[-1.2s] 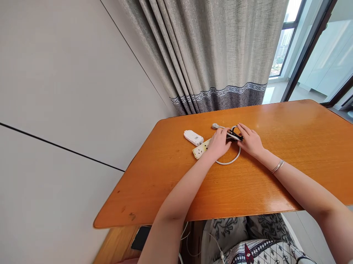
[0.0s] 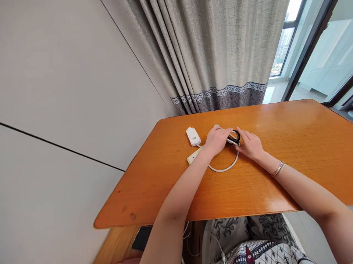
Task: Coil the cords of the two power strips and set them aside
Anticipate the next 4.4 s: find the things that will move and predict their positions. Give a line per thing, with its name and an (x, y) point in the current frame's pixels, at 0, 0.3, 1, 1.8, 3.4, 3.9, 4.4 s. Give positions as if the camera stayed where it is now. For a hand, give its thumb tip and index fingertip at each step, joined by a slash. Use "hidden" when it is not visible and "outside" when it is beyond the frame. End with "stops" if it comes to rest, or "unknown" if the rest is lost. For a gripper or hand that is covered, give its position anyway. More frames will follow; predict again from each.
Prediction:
yellowish power strip with black cord: (197, 155) (196, 156) (196, 156) (210, 154) (191, 145) (192, 138) (188, 137)
left hand: (224, 139)/(234, 131) (224, 139)/(233, 132) (226, 138)/(231, 133) (222, 136)/(222, 127) (189, 124)/(192, 121) (179, 117)/(178, 113) unknown
right hand: (236, 143)/(234, 128) (237, 143)/(232, 131) (239, 143)/(234, 131) (237, 138)/(237, 137) unknown

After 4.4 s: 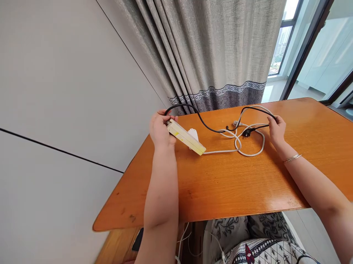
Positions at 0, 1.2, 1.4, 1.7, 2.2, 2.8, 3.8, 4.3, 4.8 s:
yellowish power strip with black cord: (186, 137) (191, 139) stops
right hand: (269, 117)/(269, 120) (290, 104)/(280, 110) (292, 105)/(286, 107) (293, 109)/(291, 111) (287, 114)/(286, 109) (267, 120)/(265, 112) (254, 132)/(257, 129) (263, 118)/(259, 121) (266, 115)/(258, 128)

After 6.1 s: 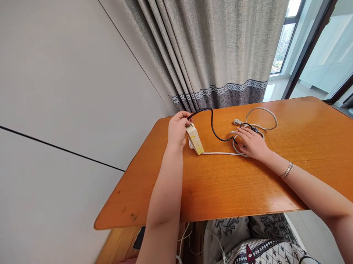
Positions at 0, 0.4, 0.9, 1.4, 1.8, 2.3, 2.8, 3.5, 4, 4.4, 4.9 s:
yellowish power strip with black cord: (195, 139) (195, 139) (195, 139) (194, 137) (195, 138) (194, 139) (181, 138) (178, 143) (198, 158) (208, 163) (174, 155)
left hand: (189, 124)/(189, 119) (191, 124)/(191, 119) (192, 125)/(191, 119) (183, 122)/(179, 118) (186, 120)/(182, 118) (177, 104)/(178, 116) (137, 111)/(140, 111) (148, 109)/(148, 109) (198, 120)/(193, 132) (216, 132)/(213, 142) (121, 100)/(132, 115)
right hand: (239, 143)/(234, 132) (245, 139)/(237, 132) (247, 138)/(241, 132) (258, 130)/(249, 125) (252, 131)/(248, 121) (293, 111)/(302, 100) (317, 102)/(320, 104) (317, 111)/(315, 101) (337, 106)/(330, 100) (235, 146)/(225, 126) (308, 122)/(305, 125)

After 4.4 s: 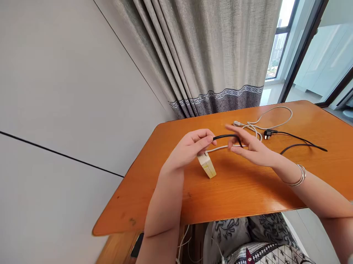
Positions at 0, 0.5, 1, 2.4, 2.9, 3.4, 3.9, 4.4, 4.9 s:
yellowish power strip with black cord: (206, 164) (175, 157) (187, 159) (203, 151) (236, 160) (234, 158) (232, 163) (232, 165) (225, 165)
left hand: (213, 134)/(211, 144) (128, 108)/(138, 121) (154, 105)/(159, 120) (202, 109)/(204, 114) (233, 122)/(236, 124) (238, 126)/(236, 131) (230, 118)/(226, 137) (231, 118)/(224, 139) (198, 111)/(201, 128)
right hand: (232, 147)/(222, 130) (299, 124)/(297, 127) (318, 114)/(315, 111) (230, 141)/(233, 142) (228, 149)/(232, 148) (241, 142)/(238, 133) (234, 124)/(230, 122) (237, 125)/(230, 129) (236, 126)/(232, 125)

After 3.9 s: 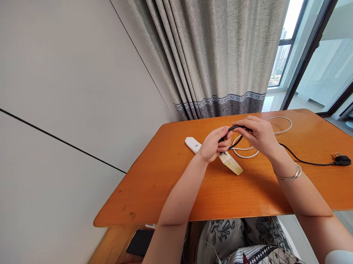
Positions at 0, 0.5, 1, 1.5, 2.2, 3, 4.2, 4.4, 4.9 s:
yellowish power strip with black cord: (231, 163) (230, 164) (224, 165) (219, 151) (222, 154) (227, 158) (224, 159) (225, 158) (227, 164)
left hand: (231, 122)/(227, 138) (231, 122)/(224, 140) (202, 114)/(204, 129) (182, 111)/(188, 124) (200, 110)/(209, 129) (230, 126)/(230, 141) (232, 128)/(226, 141) (231, 127)/(226, 141) (217, 118)/(217, 135)
right hand: (234, 127)/(230, 125) (237, 129)/(230, 132) (237, 129)/(233, 128) (244, 140)/(233, 128) (233, 149)/(227, 145) (232, 136)/(231, 126) (240, 131)/(235, 128) (240, 128)/(234, 128) (239, 125)/(229, 118)

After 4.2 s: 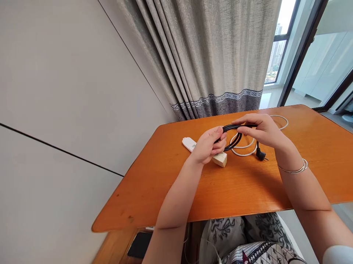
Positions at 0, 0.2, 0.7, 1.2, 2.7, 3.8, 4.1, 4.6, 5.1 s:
left hand: (225, 126)/(221, 140) (225, 125)/(220, 139) (211, 117)/(212, 134) (187, 109)/(194, 125) (224, 126)/(221, 135) (222, 124)/(220, 137) (219, 124)/(215, 141) (219, 125)/(223, 135) (226, 127)/(227, 128)
right hand: (234, 129)/(230, 126) (234, 126)/(228, 126) (234, 123)/(224, 116) (228, 144)/(222, 134) (227, 139)/(227, 136) (238, 128)/(236, 117) (232, 124)/(226, 121) (233, 121)/(232, 128) (231, 122)/(232, 127)

